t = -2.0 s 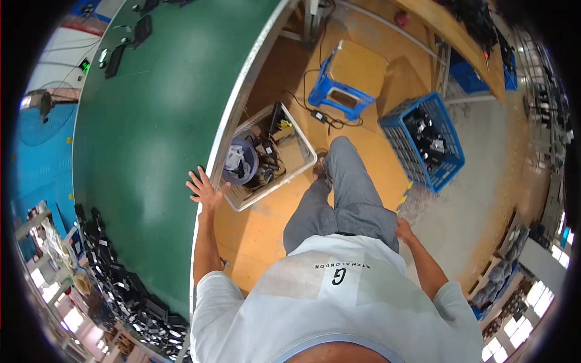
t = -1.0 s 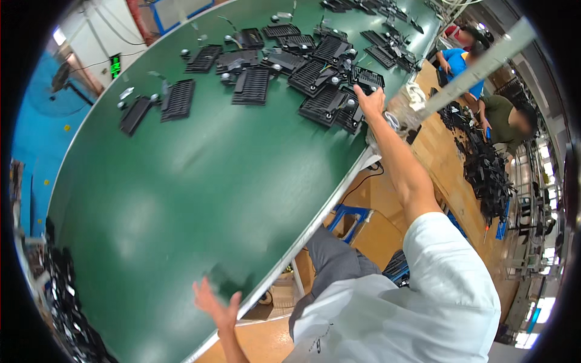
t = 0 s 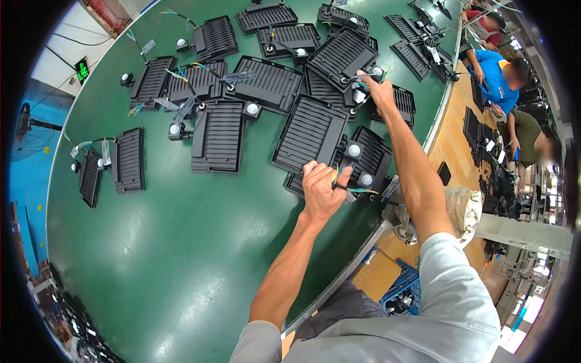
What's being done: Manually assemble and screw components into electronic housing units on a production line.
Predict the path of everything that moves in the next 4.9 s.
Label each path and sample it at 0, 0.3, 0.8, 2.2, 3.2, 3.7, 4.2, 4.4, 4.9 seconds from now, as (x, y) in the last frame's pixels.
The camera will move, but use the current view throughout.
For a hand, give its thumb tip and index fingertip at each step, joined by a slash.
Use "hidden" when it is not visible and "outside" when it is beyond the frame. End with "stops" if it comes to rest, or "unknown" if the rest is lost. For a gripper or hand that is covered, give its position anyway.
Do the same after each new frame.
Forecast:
black floodlight with sensor: (310, 134) (270, 177) (189, 300) (138, 354) stops
black floodlight with sensor: (341, 59) (330, 80) (170, 217) (99, 294) stops
black floodlight with sensor: (304, 184) (268, 226) (231, 314) outside stops
black floodlight with sensor: (325, 91) (325, 91) (325, 91) (325, 91) (325, 91) (254, 179) (223, 241) (194, 277) (147, 328)
black floodlight with sensor: (218, 136) (218, 136) (218, 136) (218, 136) (218, 136) (218, 136) (136, 245) (124, 285) (119, 333)
black floodlight with sensor: (265, 83) (265, 83) (265, 83) (265, 83) (265, 83) (226, 87) (178, 200) (147, 244) (117, 302)
black floodlight with sensor: (289, 41) (289, 41) (289, 41) (289, 41) (289, 41) (289, 41) (230, 142) (183, 199) (128, 290)
black floodlight with sensor: hidden hidden hidden hidden hidden (317, 13) (260, 56) (211, 95) (118, 207)
black floodlight with sensor: (344, 19) (344, 19) (344, 19) (344, 19) (344, 19) (344, 19) (290, 107) (236, 163) (142, 255)
left hand: (347, 166)/(334, 183) (306, 208)/(293, 226) (219, 312)/(218, 317) (207, 359)/(196, 361) (236, 141)/(237, 124) (240, 120)/(239, 109) (192, 213)/(191, 199) (160, 254)/(158, 242) (126, 310)/(121, 300)
right hand: (358, 76)/(366, 81) (341, 97)/(348, 97) (197, 227)/(211, 233) outside/(144, 357) (316, 5)/outside (284, 30)/(293, 30) (227, 96)/(232, 93) (179, 149)/(185, 144) (116, 256)/(117, 250)

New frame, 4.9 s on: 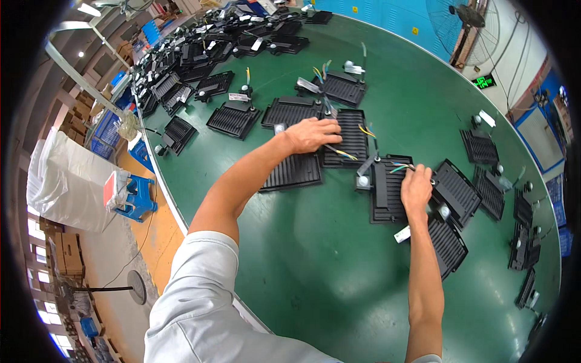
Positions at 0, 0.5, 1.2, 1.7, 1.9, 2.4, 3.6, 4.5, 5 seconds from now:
black floodlight with sensor: (292, 168) (247, 111) (262, 85) hidden hidden hidden hidden hidden hidden
black floodlight with sensor: (290, 113) (248, 75) hidden hidden hidden hidden hidden hidden hidden
black floodlight with sensor: (345, 138) (286, 87) (287, 65) hidden hidden hidden hidden hidden hidden
black floodlight with sensor: (390, 189) (335, 118) (326, 89) (325, 84) (325, 84) (325, 84) (325, 84) (325, 84) hidden
black floodlight with sensor: (456, 192) (394, 100) (372, 70) (363, 69) (363, 69) hidden hidden hidden hidden
black floodlight with sensor: (445, 245) (403, 148) (387, 114) (380, 103) (380, 103) (380, 103) hidden hidden hidden
black floodlight with sensor: (490, 192) (490, 192) (490, 192) (490, 192) (490, 192) (490, 192) (393, 105) (377, 99) (290, 94)
black floodlight with sensor: (519, 247) (519, 247) (519, 247) (519, 247) (519, 247) (519, 247) (519, 247) (519, 247) (317, 154)
black floodlight with sensor: (527, 288) (527, 288) (527, 288) (527, 288) (527, 288) (523, 289) (490, 182) (487, 176) (487, 176)
black floodlight with sensor: (533, 253) (533, 253) (533, 253) (533, 253) (533, 253) (533, 253) (471, 157) (417, 107) (417, 107)
left hand: (321, 140)/(339, 139) (269, 86)/(282, 80) (326, 162)/(330, 133) (309, 145)/(314, 125) (299, 136)/(305, 120) (478, 184)/(481, 153) (405, 153)/(418, 131) (343, 174)/(338, 150) (350, 225)/(364, 206)
right hand: (410, 168)/(415, 172) (341, 94)/(348, 95) (324, 69)/(333, 57) (484, 223)/(503, 217) (505, 299)/(515, 307) (532, 293)/(531, 299) (476, 194)/(489, 196) (373, 128)/(383, 100) (314, 178)/(309, 168)

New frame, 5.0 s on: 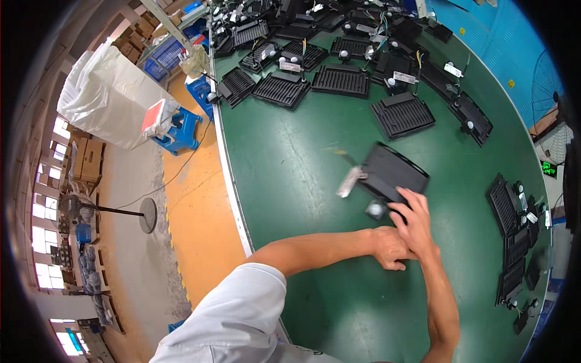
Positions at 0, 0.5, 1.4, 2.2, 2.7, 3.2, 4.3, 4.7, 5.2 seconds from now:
black floodlight with sensor: (393, 175) (316, 113) (300, 115) stops
black floodlight with sensor: (511, 281) (511, 281) (511, 281) (511, 281) (511, 281) (511, 281) (512, 211) (503, 146) (503, 134)
black floodlight with sensor: (504, 205) (504, 205) (502, 201) (516, 159) stops
black floodlight with sensor: hidden hidden (509, 242) (516, 167) (522, 160) (527, 154) stops
black floodlight with sensor: hidden outside outside outside outside (460, 260) (453, 136) stops
left hand: (399, 269)/(418, 258) (408, 257)/(425, 245) (400, 256)/(417, 241) (391, 243)/(408, 234) (402, 231)/(418, 222) (405, 253)/(415, 250) (400, 253)/(412, 246) (396, 254)/(411, 247) (391, 244)/(405, 239)
right hand: (394, 216)/(394, 205) (309, 138)/(305, 131) (491, 223)/(511, 222) (501, 207)/(518, 197) outside (442, 268)/(462, 264) (495, 209)/(507, 206) (482, 143)/(497, 138) (511, 275)/(525, 277)

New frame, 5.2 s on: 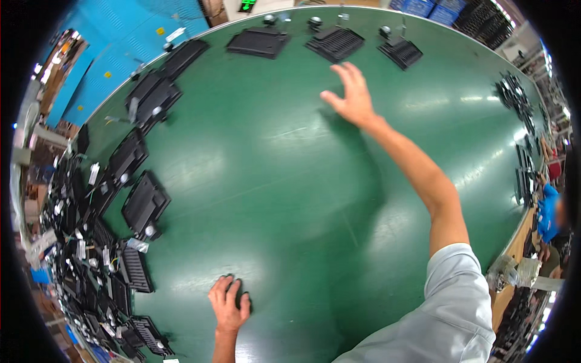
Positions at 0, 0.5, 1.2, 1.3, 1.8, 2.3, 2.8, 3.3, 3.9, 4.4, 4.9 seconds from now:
black floodlight with sensor: (400, 53) (403, 50) (312, 129) (276, 175) (208, 362) outside (158, 353) stops
left hand: (243, 296)/(238, 284) (236, 299)/(228, 288) (245, 282)/(237, 272) (250, 286)/(242, 279) outside outside/(264, 355) outside outside/(259, 353) outside outside outside
right hand: (320, 96)/(330, 68) (385, 64)/(400, 51) (302, 162)/(303, 135) (283, 207)/(276, 183) (235, 357)/(224, 360) outside (189, 361)/(172, 349) outside outside outside outside

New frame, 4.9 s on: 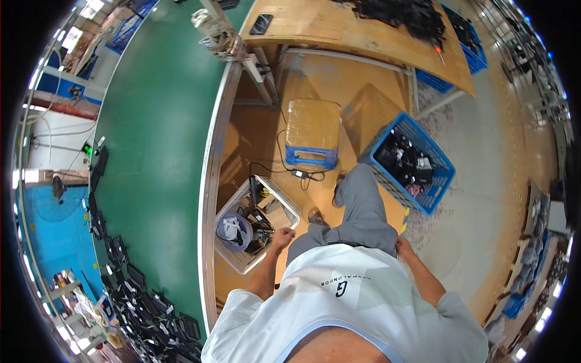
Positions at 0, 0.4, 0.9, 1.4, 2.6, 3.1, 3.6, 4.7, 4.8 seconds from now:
black electric screwdriver: (253, 191) (253, 191) (253, 191) (253, 191) (253, 191) (253, 191) (253, 191) (297, 200) (302, 201)
left hand: (293, 232)/(294, 232) (296, 199)/(296, 203) (337, 117)/(335, 121) (345, 107)/(342, 112) (335, 51)/(332, 47) (352, 55)/(370, 49) (361, 45)/(377, 41) (363, 52)/(381, 48) (360, 51)/(377, 46)
right hand: (390, 242)/(388, 238) (401, 190)/(399, 190) (388, 56)/(383, 47) (389, 63)/(376, 45) (383, 62)/(379, 44) (409, 83)/(414, 79) (308, 224)/(307, 229) (288, 209)/(289, 205) (301, 207)/(301, 205)

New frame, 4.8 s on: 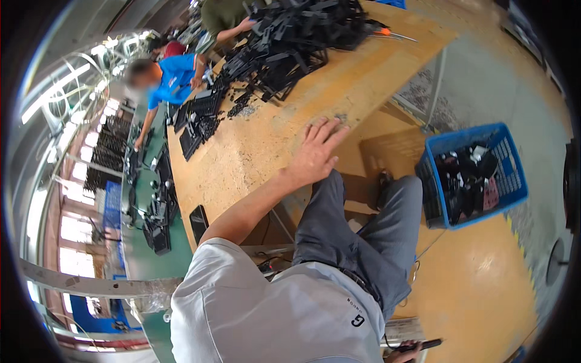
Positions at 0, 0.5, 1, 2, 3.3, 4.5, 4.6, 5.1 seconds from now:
black electric screwdriver: (419, 346) (393, 92) (318, 145) (292, 181) (316, 181) (359, 135) (366, 137) (384, 143)
black floodlight with sensor: hidden hidden (156, 199) (153, 205) (192, 173) (274, 146) stops
left hand: (337, 158)/(349, 127) (357, 174)/(364, 142) (321, 158)/(319, 149) (163, 202)/(161, 202) (184, 153)/(187, 150) (263, 139)/(265, 130) (265, 105)/(268, 99) (299, 63)/(307, 55)
right hand: (421, 345)/(419, 339) (451, 170)/(453, 145) (374, 166)/(374, 146) (344, 190)/(341, 172) (364, 186)/(357, 170) (373, 173)/(373, 157) (376, 175)/(376, 159) (387, 178)/(389, 167)

